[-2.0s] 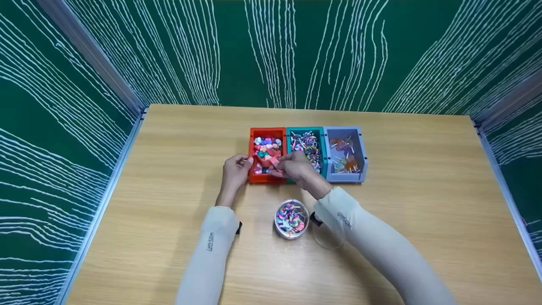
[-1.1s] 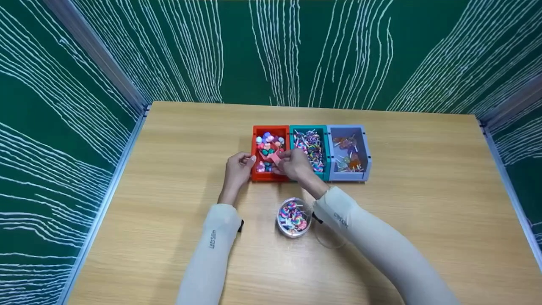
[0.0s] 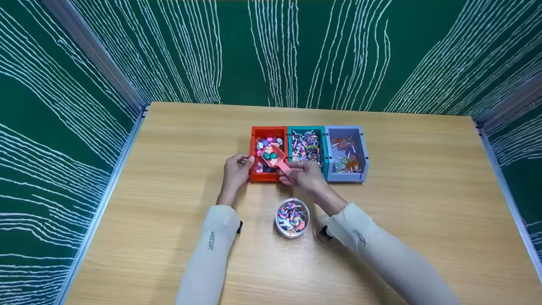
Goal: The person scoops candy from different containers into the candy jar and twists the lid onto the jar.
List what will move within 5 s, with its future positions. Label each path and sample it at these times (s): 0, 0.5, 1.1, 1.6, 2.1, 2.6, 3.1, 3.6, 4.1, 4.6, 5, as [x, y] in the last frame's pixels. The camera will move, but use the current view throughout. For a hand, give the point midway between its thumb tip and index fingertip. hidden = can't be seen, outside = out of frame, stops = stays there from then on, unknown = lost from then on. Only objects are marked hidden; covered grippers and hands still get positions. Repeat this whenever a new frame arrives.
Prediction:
pink plastic scoop: [277, 160] [279, 164] [287, 174] [301, 187] [310, 206] [311, 218] [312, 218] [314, 217] [316, 215] [320, 203] [312, 183]
left hand: [263, 157] [264, 157] [263, 156] [274, 171] [303, 211] [306, 215] [306, 216] [305, 215] [306, 215] [300, 203] [261, 159]
right hand: [297, 167] [301, 173] [314, 186] [329, 199] [340, 218] [342, 228] [344, 228] [344, 225] [346, 223] [352, 211] [341, 195]

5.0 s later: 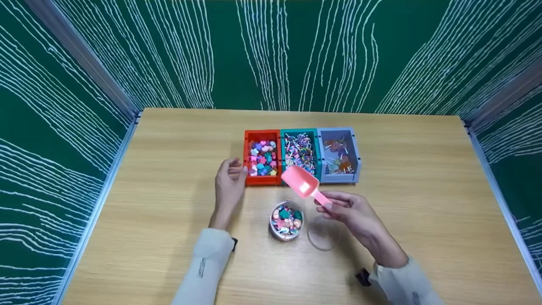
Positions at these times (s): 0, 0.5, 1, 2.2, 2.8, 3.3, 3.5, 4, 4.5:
pink plastic scoop: [305, 185] [285, 174] [277, 170] [270, 173] [267, 166] stops
right hand: [334, 196] [313, 184] [300, 179] [288, 171] [282, 169] stops

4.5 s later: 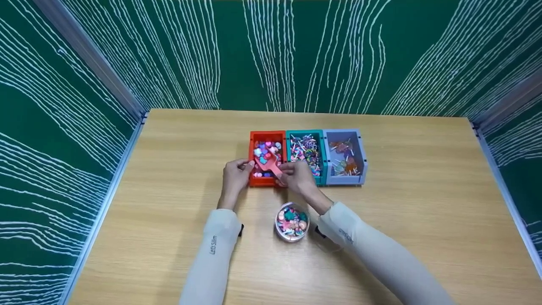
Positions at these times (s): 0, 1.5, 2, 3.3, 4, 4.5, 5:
pink plastic scoop: [271, 165] [281, 165] [299, 185] [313, 225] [314, 224] [318, 224] [321, 219]
left hand: [264, 161] [264, 160] [263, 160] [305, 218] stops
right hand: [288, 171] [309, 178] [330, 196] [347, 234] [345, 232] [347, 232] [352, 226]

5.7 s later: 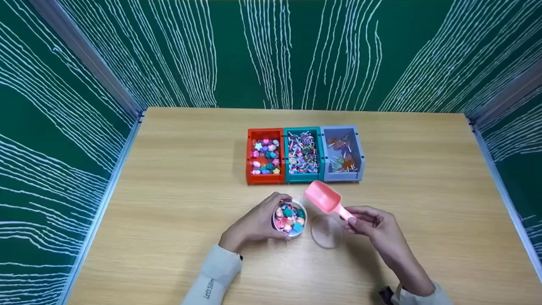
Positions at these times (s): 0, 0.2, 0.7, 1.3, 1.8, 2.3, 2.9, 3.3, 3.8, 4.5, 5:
pink plastic scoop: [327, 200] [332, 193] [345, 175] [342, 165] stops
clear round jar lid: [327, 232] [327, 232] [327, 232] [327, 232] [327, 232] [327, 232] [327, 232] [326, 232] [326, 229] [313, 217] [300, 219]
right hand: [358, 213] [361, 207] [366, 189] [359, 177] [354, 178] [355, 178] [351, 214] [330, 229] [334, 220] [319, 214] [311, 218]

